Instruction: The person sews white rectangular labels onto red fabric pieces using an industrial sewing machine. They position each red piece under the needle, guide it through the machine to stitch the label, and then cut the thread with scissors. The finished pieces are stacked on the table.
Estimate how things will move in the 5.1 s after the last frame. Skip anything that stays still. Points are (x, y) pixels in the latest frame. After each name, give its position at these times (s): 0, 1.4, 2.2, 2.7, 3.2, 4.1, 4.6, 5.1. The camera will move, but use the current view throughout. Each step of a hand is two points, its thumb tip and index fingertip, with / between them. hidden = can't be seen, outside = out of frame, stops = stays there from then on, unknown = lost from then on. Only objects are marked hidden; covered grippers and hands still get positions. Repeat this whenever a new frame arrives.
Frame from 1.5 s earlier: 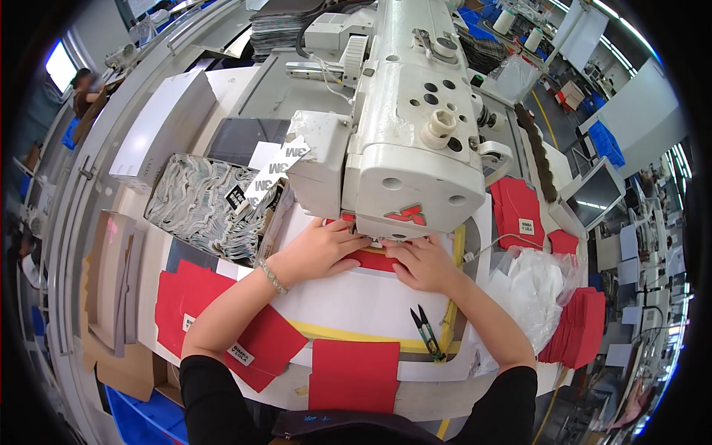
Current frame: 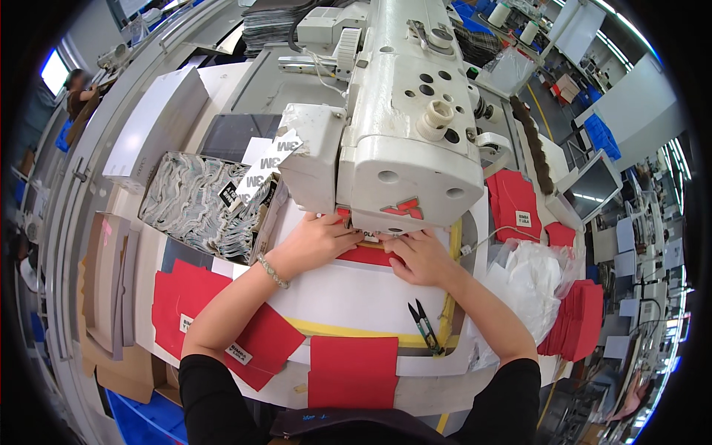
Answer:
red fabric piece with sewn label: (368, 250) (368, 239) (384, 233) (383, 232) (380, 243) (375, 280) (337, 296) (306, 309)
green and black thread snips: (425, 327) (425, 327) (425, 327) (425, 327) (425, 327) (442, 326) (441, 313) (386, 277)
left hand: (349, 248)/(359, 236) (341, 234)/(345, 230) (343, 251)/(345, 237) (355, 257)/(349, 246) (342, 274)/(345, 270) (322, 312)/(337, 303) (323, 348)/(338, 343) (304, 365)/(317, 359)
right hand: (394, 260)/(387, 250) (396, 251)/(392, 244) (418, 262)/(415, 258) (414, 256)/(414, 253) (416, 273)/(413, 269) (435, 337)/(447, 323) (443, 313)/(447, 308) (380, 281)/(383, 263)

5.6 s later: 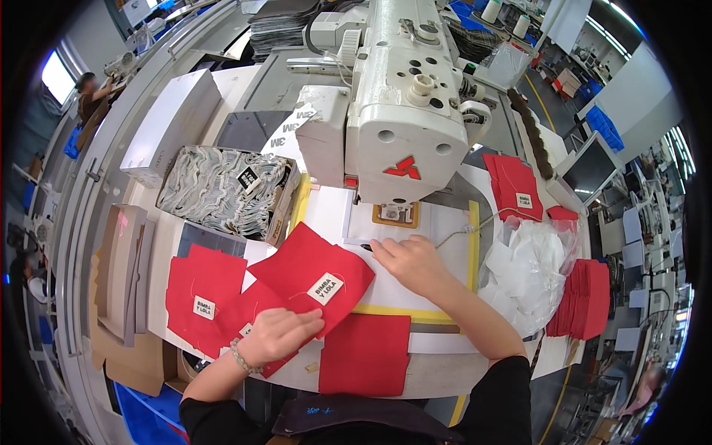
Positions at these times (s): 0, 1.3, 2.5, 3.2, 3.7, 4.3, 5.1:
red fabric piece with sewn label: (311, 278) (292, 250) (277, 289) (272, 278) stops
green and black thread snips: (380, 250) (394, 233) (456, 298) (448, 305) stops
small white backing sheet: hidden hidden hidden hidden (523, 322) (534, 315) (395, 238)
left hand: (303, 325)/(315, 318) (254, 259)/(259, 259) (251, 284)/(247, 267) (357, 292)/(368, 279) (377, 293)/(389, 282) (377, 296)/(390, 285) (381, 268)/(395, 249)
right hand: (379, 257)/(377, 245) (388, 241)/(393, 227) (445, 304)/(453, 284) (526, 299)/(530, 290) (510, 328)/(516, 328) (524, 307)/(528, 307) (413, 246)/(411, 240)

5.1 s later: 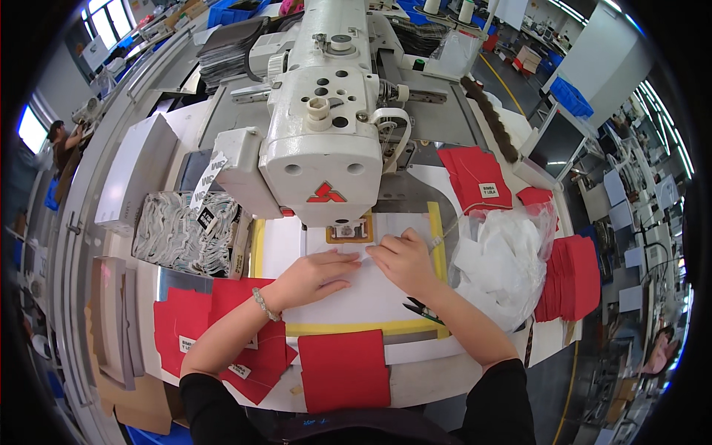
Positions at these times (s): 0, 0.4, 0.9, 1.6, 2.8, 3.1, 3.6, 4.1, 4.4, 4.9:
small white backing sheet: (354, 255) (351, 245) (349, 236) (350, 232) stops
red fabric piece: (344, 369) (344, 369) (344, 369) (344, 369) (344, 369) (344, 369) (346, 371) (368, 353) (418, 271) (418, 261)
left hand: (346, 286)/(357, 265) (347, 295)/(353, 253) (348, 291)/(342, 257) (372, 277)/(362, 237) (357, 345)/(357, 338) (354, 344)/(353, 342) (351, 345)/(350, 345) (365, 357)/(373, 357) (410, 321)/(423, 297) (369, 291)/(381, 281)
right hand: (376, 258)/(372, 253) (373, 274)/(369, 251) (368, 268)/(366, 244) (368, 268)/(368, 246) (432, 315)/(432, 301) (411, 347)/(403, 340) (400, 362)/(387, 348) (398, 368)/(379, 365) (427, 315)/(434, 270) (435, 295)/(441, 243)

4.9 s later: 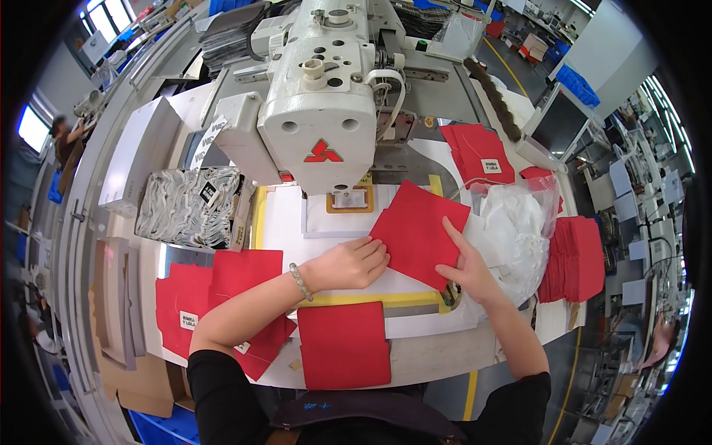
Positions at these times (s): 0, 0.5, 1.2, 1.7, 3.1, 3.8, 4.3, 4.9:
red fabric piece: (419, 234) (376, 206) (349, 207) (345, 207) (346, 207) (347, 206) (346, 205) (339, 206)
left hand: (370, 264)/(382, 254) (336, 238)/(348, 226) (318, 241)/(310, 229) (316, 247)/(310, 232) (312, 245)/(306, 236) (312, 245)/(314, 225) (311, 244)/(315, 225) (236, 209)/(231, 196)
right hand: (437, 269)/(443, 217) (406, 229)/(416, 178) (386, 235)/(379, 221) (385, 242)/(379, 226) (403, 243)/(396, 235) stops

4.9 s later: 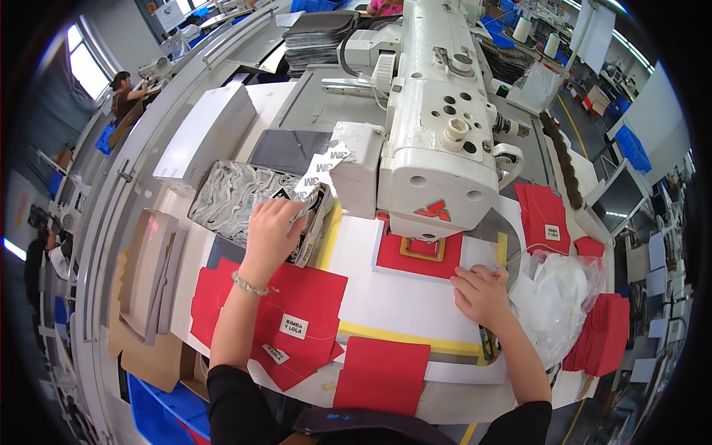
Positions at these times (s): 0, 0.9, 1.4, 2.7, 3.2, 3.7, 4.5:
white BIMBA Y LOLA label: hidden (343, 260) (378, 302) (423, 245) stops
left hand: (306, 223)/(304, 209) (327, 254)/(331, 236) (382, 290)/(384, 266) (400, 291)/(412, 252) (408, 290)/(416, 248) (416, 292)/(423, 248) (424, 293)/(431, 247)
right hand: (460, 291)/(456, 281) (443, 300)/(440, 289) (386, 297)/(392, 281) (431, 241)/(430, 240) (431, 241)/(430, 239) (446, 261)/(441, 253) (438, 273)/(436, 258)

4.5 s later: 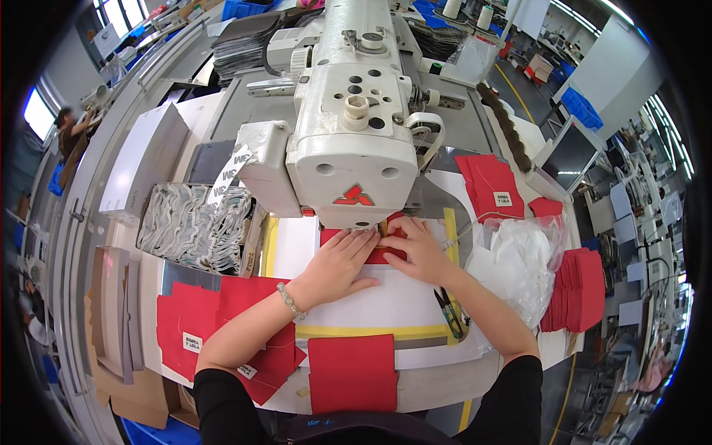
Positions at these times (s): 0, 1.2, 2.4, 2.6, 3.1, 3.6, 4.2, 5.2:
left hand: (377, 283)/(375, 235) (376, 276)/(373, 240) (348, 269)/(334, 226) (349, 268)/(335, 226) (350, 268)/(336, 225) (354, 267)/(339, 225) (353, 268)/(339, 227) (345, 247)/(330, 221)
right hand: (388, 259)/(383, 245) (391, 245)/(380, 231) (375, 254)/(359, 242) (375, 253)/(360, 241) (385, 250)/(368, 240) (387, 254)/(371, 242) (385, 258)/(372, 245) (379, 246)/(368, 231)

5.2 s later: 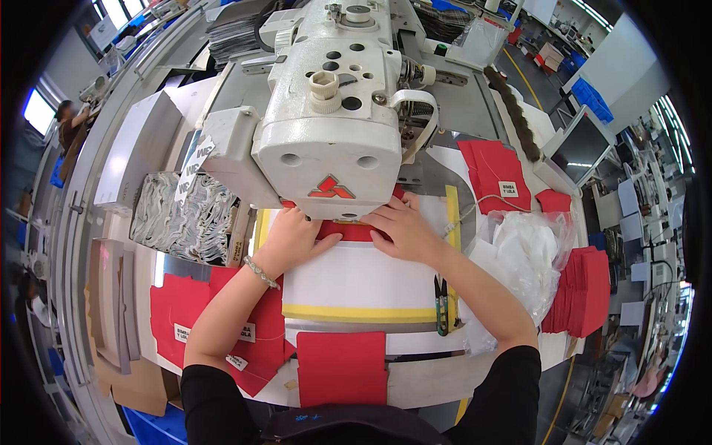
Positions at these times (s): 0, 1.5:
left hand: (338, 235)/(323, 208) (320, 243)/(331, 229)
right hand: (375, 234)/(363, 218) (373, 260)/(358, 244)

